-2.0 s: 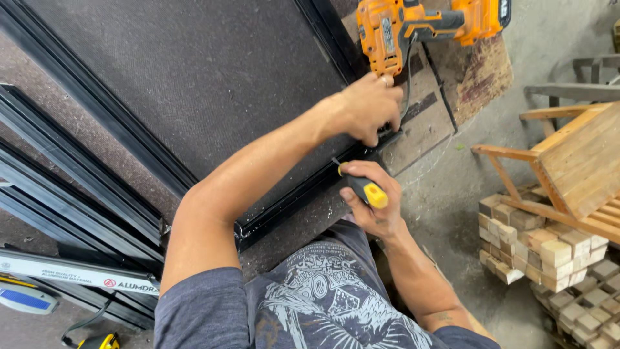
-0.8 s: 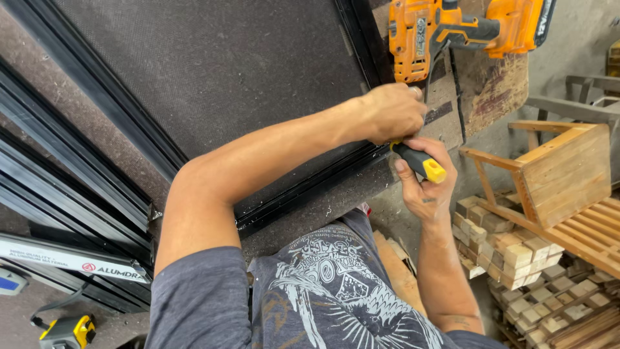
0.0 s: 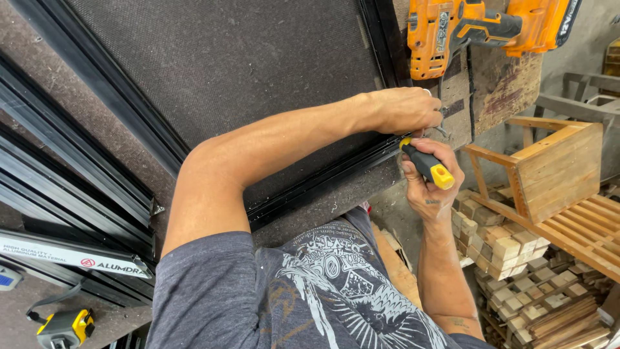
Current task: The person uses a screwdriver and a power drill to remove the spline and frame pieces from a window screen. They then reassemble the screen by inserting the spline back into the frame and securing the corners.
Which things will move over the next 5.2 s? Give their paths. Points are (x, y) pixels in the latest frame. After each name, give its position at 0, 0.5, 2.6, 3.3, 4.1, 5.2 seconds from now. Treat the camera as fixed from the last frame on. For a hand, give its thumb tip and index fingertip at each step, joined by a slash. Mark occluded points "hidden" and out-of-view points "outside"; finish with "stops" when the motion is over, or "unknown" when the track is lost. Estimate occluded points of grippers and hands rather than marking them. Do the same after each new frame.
yellow and black screwdriver: (424, 163) (417, 159) (507, 187) (454, 145) (413, 143) (451, 164)
length of gray rubber spline: (441, 87) (441, 86) (479, 5) (463, 7) stops
left hand: (420, 131)/(422, 122) (423, 127)/(423, 121) (428, 66)/(440, 48) (397, 102)/(385, 99) (400, 101)/(394, 98) (403, 108)/(396, 103)
right hand: (403, 157)/(420, 144) (402, 156)/(411, 143) (531, 185)/(532, 179) (466, 145)/(467, 135) (406, 145)/(419, 135) (439, 161)/(455, 152)

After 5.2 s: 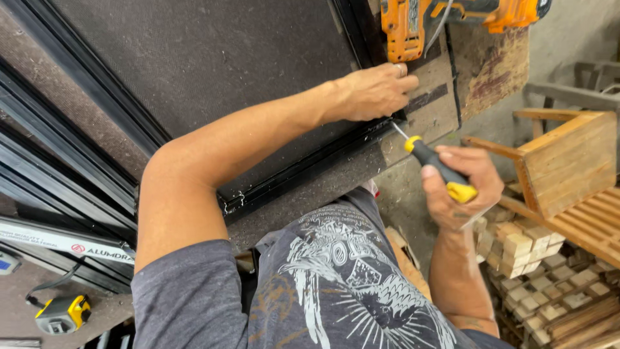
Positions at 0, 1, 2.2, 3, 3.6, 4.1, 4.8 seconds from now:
yellow and black screwdriver: (434, 165) (331, 130) (352, 127) (374, 119) (433, 95) (445, 106) (443, 100)
left hand: (390, 107)/(384, 102) (397, 103)/(390, 100) (380, 101)/(379, 101) (387, 77)/(388, 75) (381, 67)/(400, 62) (390, 42)/(397, 40) (373, 21)/outside
right hand: (422, 162)/(437, 152) (349, 158)/(347, 145) (330, 150)/(333, 134) (332, 136)/(333, 130) (403, 94)/(410, 60) (402, 95)/(416, 63) (391, 106)/(410, 72)

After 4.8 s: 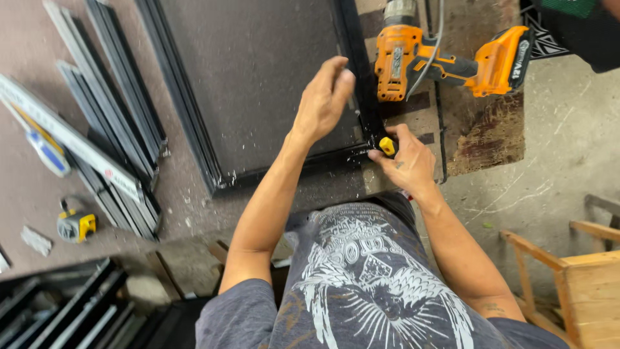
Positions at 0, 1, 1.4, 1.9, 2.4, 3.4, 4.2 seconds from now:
yellow and black screwdriver: (387, 144) (348, 187) (322, 186) (301, 162) stops
black-framed window screen: (262, 68) (262, 68) (267, 73) (284, 54) (286, 64) (244, 69) (189, 26)
left hand: (353, 88)/(347, 72) (190, 217)/(184, 214) (202, 197)/(199, 200) (181, 199)/(188, 180) (162, 212)/(187, 196) (131, 239)/(135, 222) (106, 248)/(117, 228)
right hand: (373, 156)/(392, 132) (390, 165)/(398, 145) (374, 164)/(380, 144) (361, 158)/(380, 133) (358, 162)/(359, 142) (313, 209)/(322, 177) (264, 210)/(273, 169)

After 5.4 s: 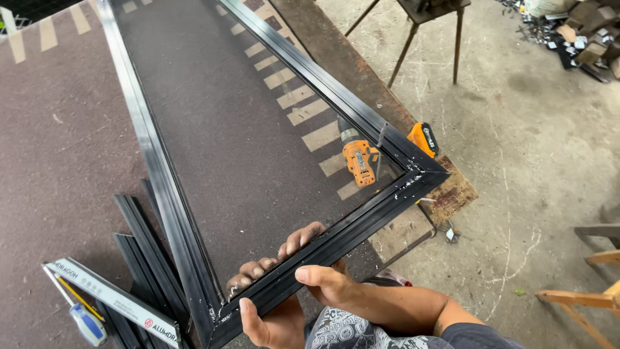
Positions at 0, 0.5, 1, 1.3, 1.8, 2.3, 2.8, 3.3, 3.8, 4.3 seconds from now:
black-framed window screen: (247, 131) (256, 125) (288, 140) (283, 124) (277, 149) (272, 155) (275, 160) (320, 182) (317, 178) (304, 178)
left hand: (246, 301)/(249, 284) (287, 275)/(276, 264) (332, 260)/(319, 244) (321, 279)/(305, 258) (326, 294)/(309, 265) (311, 303)/(301, 274) (300, 316)/(301, 282) (297, 314)/(286, 280) (291, 320)/(283, 287) (285, 335)/(283, 295)

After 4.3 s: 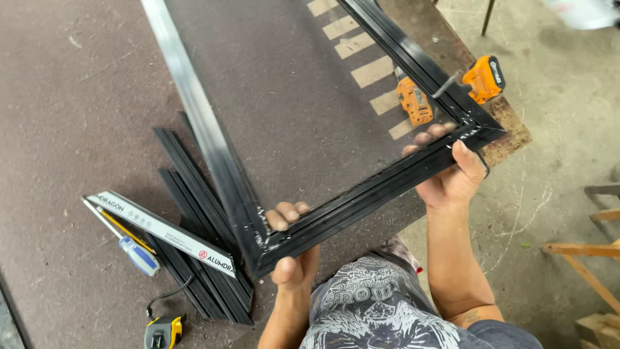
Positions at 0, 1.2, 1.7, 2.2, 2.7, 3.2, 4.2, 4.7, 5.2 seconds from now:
yellow and black screwdriver: hidden (449, 108) (371, 225) (320, 247) (351, 215) (323, 212) (324, 192) (323, 228) (323, 241)
black-framed window screen: (295, 97) (264, 82) (289, 122) (311, 135) (304, 144) (329, 147) (326, 154) (330, 157) (331, 163)
left hand: (288, 263)/(282, 225) (182, 307)/(210, 239) (182, 291)/(240, 249) (219, 263)/(265, 243) (232, 268)/(269, 245) (265, 250)/(280, 227) (267, 251)/(286, 228) (271, 249)/(293, 223) (275, 254)/(296, 226)
right hand: (459, 149)/(451, 127) (434, 141)/(439, 120) (408, 240)/(381, 222) (418, 246)/(342, 217) (360, 204)/(350, 205) (343, 181)/(328, 181) (345, 172)/(329, 169) (337, 187)/(320, 184) (340, 187)/(324, 185)

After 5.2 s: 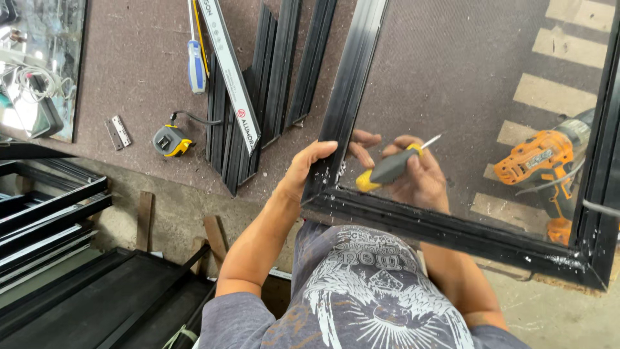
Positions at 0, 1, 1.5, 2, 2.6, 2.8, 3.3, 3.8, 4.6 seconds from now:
yellow and black screwdriver: (391, 168) (390, 147) (377, 163) (370, 168) (371, 166) (427, 112) (409, 148) (404, 173) (436, 178)
black-framed window screen: (475, 107) (464, 108) (464, 108) (462, 108) (461, 111) (451, 113) (444, 115) (430, 111) (397, 116)
left hand: (334, 140)/(369, 135) (330, 142)/(357, 123) (327, 143)/(355, 123) (327, 141)/(359, 122) (326, 147)/(352, 133) (324, 146)/(353, 125) (329, 148)/(360, 130) (329, 150)/(361, 133) (292, 144)/(319, 128)
right hand: (432, 139)/(415, 125) (416, 130)/(398, 116) (408, 133)/(392, 122) (406, 129)/(387, 119) (409, 133)/(391, 127) (432, 122)/(416, 113) (430, 131)/(415, 121) (419, 157)/(399, 146) (464, 167)/(444, 156)

